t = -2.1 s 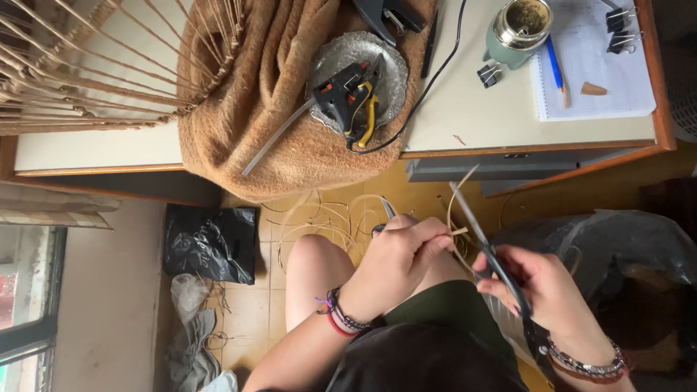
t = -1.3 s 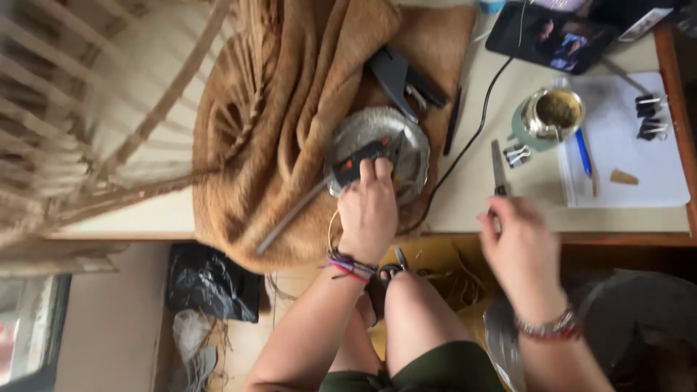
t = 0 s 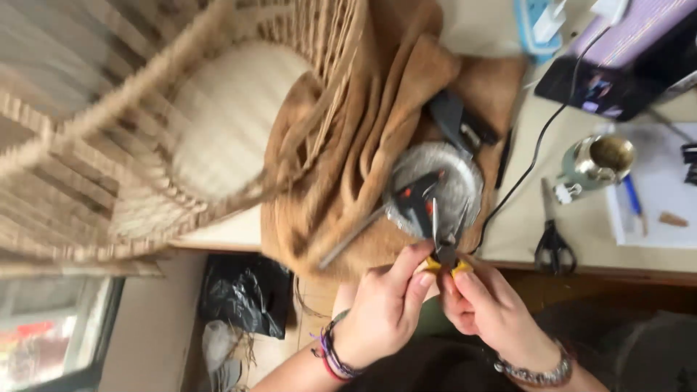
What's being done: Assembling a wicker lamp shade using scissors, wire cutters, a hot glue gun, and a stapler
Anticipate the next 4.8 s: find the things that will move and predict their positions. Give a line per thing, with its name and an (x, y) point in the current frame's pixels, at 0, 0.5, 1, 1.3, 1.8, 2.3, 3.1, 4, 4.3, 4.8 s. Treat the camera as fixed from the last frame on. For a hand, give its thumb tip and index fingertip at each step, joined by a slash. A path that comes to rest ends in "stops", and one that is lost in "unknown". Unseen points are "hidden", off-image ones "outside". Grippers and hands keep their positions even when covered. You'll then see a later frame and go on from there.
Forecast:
yellow and black needle-nose pliers: (446, 259) (463, 384) (489, 356) (486, 321) (465, 319) (489, 316) (484, 323) (476, 311) (471, 310) (449, 309)
short piece of tan wicker cord: hidden outside (415, 340) (423, 319) (429, 313) (431, 311) (449, 328) (435, 337) (432, 330) (400, 273)
left hand: (427, 274)/(430, 248) outside/(452, 360) (411, 360)/(432, 336) (423, 336)/(442, 331) (429, 322)/(447, 322) (433, 328)/(448, 322) (448, 341)/(447, 340) (439, 341)/(425, 352) (434, 341)/(427, 346) (418, 338)/(396, 353)
right hand: (455, 269)/(456, 297) (473, 357)/(483, 391) (493, 363)/(455, 345) (486, 302)/(464, 312) (466, 342)/(450, 328) (492, 360)/(466, 333) (514, 329)/(492, 295) (499, 318)/(477, 289) (467, 315)/(465, 284) (457, 309)/(446, 283)

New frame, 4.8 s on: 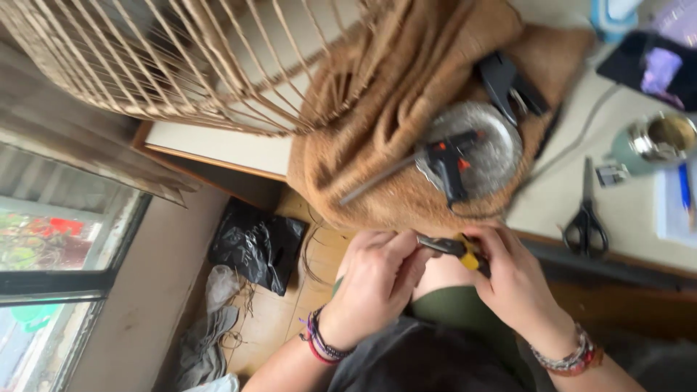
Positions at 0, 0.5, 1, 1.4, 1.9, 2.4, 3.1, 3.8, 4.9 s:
yellow and black needle-nose pliers: (465, 252) (449, 126) (399, 30) (302, 43) outside outside outside outside outside
short piece of tan wicker cord: (429, 182) (406, 81) hidden hidden hidden hidden outside hidden outside
left hand: (434, 252)/(407, 266) (399, 91)/(416, 94) (207, 29)/(246, 42) outside outside outside outside outside outside
right hand: (470, 263)/(465, 234) (457, 165)/(434, 133) (433, 123)/(397, 113) (347, 120)/(359, 112) (261, 108)/(260, 62) (251, 84)/(262, 34) (227, 102)/(212, 86) (265, 69)/(266, 39) (253, 93)/(260, 44)

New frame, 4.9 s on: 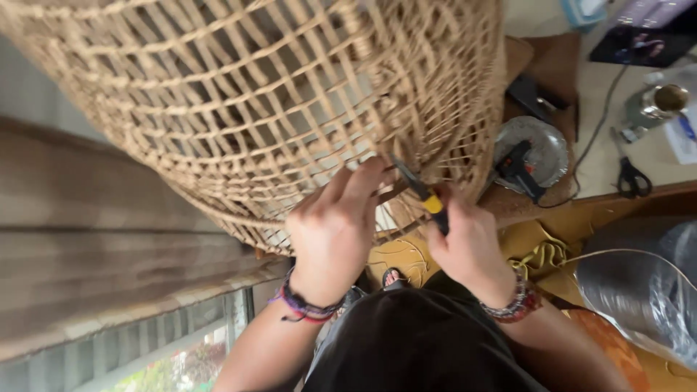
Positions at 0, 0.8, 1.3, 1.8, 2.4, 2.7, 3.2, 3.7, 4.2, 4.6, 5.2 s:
yellow and black needle-nose pliers: (429, 200) (554, 154) (561, 107) (550, 100) (564, 97) stops
black hot glue gun with orange trigger: (514, 164) (514, 164) (514, 164) (514, 164) (510, 167) (516, 163) (535, 155) (595, 118) outside outside outside
short piece of tan wicker cord: (388, 196) (542, 166) (590, 129) (628, 99) (616, 110) (618, 117) (607, 102) (579, 113) (603, 107) (626, 115) (667, 130)
left hand: (381, 175)/(383, 164) (545, 169)/(552, 183) (611, 131)/(618, 149) (633, 99)/(640, 118) (626, 110)/(631, 129) (626, 117)/(631, 136) (618, 102)/(624, 120) (573, 113)/(584, 117) (608, 113)/(602, 107) (627, 133)/(633, 113) (643, 128)/(644, 123)
right hand: (436, 216)/(431, 185) (546, 177)/(553, 170) (550, 127)/(568, 118) (549, 123)/(564, 104) (525, 193)/(521, 172) (523, 190)/(523, 176) (532, 174)/(536, 161) (581, 144)/(613, 165) outside/(684, 130) outside outside

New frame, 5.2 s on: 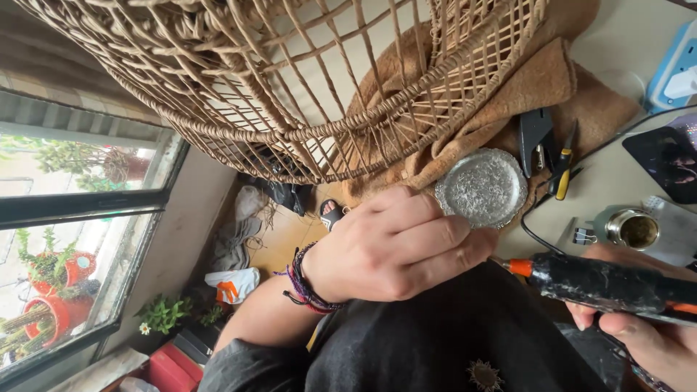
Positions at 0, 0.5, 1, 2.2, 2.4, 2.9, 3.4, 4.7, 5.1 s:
black hot glue gun with orange trigger: (615, 287) (616, 287) (614, 289) (584, 271) (520, 232) (479, 190) (461, 193) stops
short piece of tan wicker cord: (497, 260) (496, 262) (498, 263) hidden hidden hidden (474, 198) (298, 146) (313, 156)
left hand: (485, 242)/(486, 238) (477, 247)/(488, 240) (477, 245)/(487, 241) (482, 229)/(494, 220) (489, 227)/(499, 216) (503, 208)/(511, 187) (474, 214)/(488, 198) (252, 126)/(275, 103) (255, 125)/(277, 95)
right hand: (603, 309)/(586, 326) (601, 313)/(583, 317) (597, 309)/(584, 327) (563, 293)/(557, 239) (504, 257)/(521, 231) (503, 208)/(491, 180) (486, 232)/(472, 204) (329, 157)/(333, 143) (336, 160)/(342, 148)

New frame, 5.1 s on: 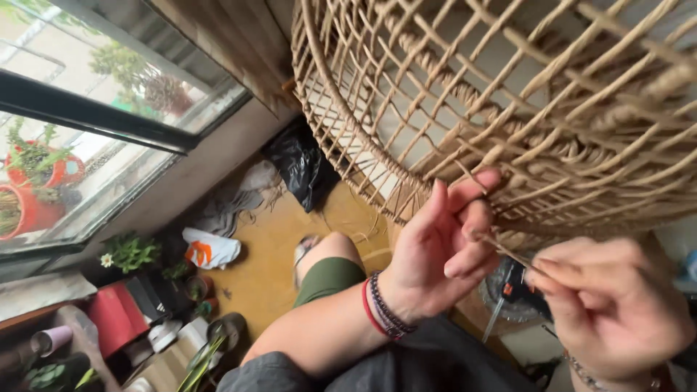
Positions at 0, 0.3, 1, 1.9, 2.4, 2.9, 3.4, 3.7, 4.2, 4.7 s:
short piece of tan wicker cord: (510, 254) (495, 228) (493, 226) (501, 229) (493, 232) (460, 239) (439, 224) (438, 222) (425, 216) (413, 220)
left hand: (442, 186)/(493, 178) (437, 177)/(505, 183) (443, 188)/(503, 192) (483, 204)/(503, 198) (479, 203)/(497, 199) (462, 208)/(470, 208) (448, 202)/(450, 205) (446, 202)/(444, 207) (439, 200)/(437, 206) (438, 203)/(435, 207)
right hand: (540, 272)/(551, 265) (514, 249)/(525, 244) (509, 262)/(511, 235) (514, 263)/(524, 239) (501, 263)/(513, 244) (461, 250)/(466, 248) (424, 247)/(431, 244) (424, 249)/(437, 246) (456, 200)/(451, 192) (456, 193)/(451, 196)

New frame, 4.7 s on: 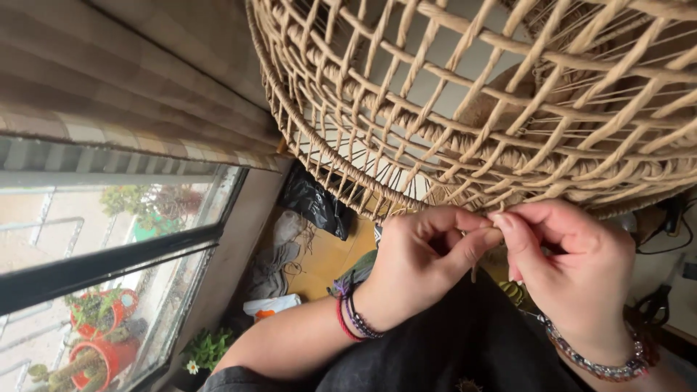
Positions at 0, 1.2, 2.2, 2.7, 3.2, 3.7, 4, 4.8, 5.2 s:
yellow and black needle-nose pliers: (677, 201) (677, 201) (677, 201) (677, 201) (677, 201) (689, 190) (668, 188) outside (610, 249)
left hand: (494, 238)/(491, 240) (493, 241)/(487, 247) (496, 243)/(494, 244) (496, 243)/(482, 252) outside outside outside outside (486, 270)/(485, 241)
right hand: (504, 217)/(499, 219) (497, 223)/(497, 234) (504, 212)/(496, 227) (521, 236)/(510, 232) (674, 250)/(676, 255) (655, 224)/(684, 205) (642, 212)/(676, 194) (668, 275)/(678, 227) (624, 276)/(618, 230)

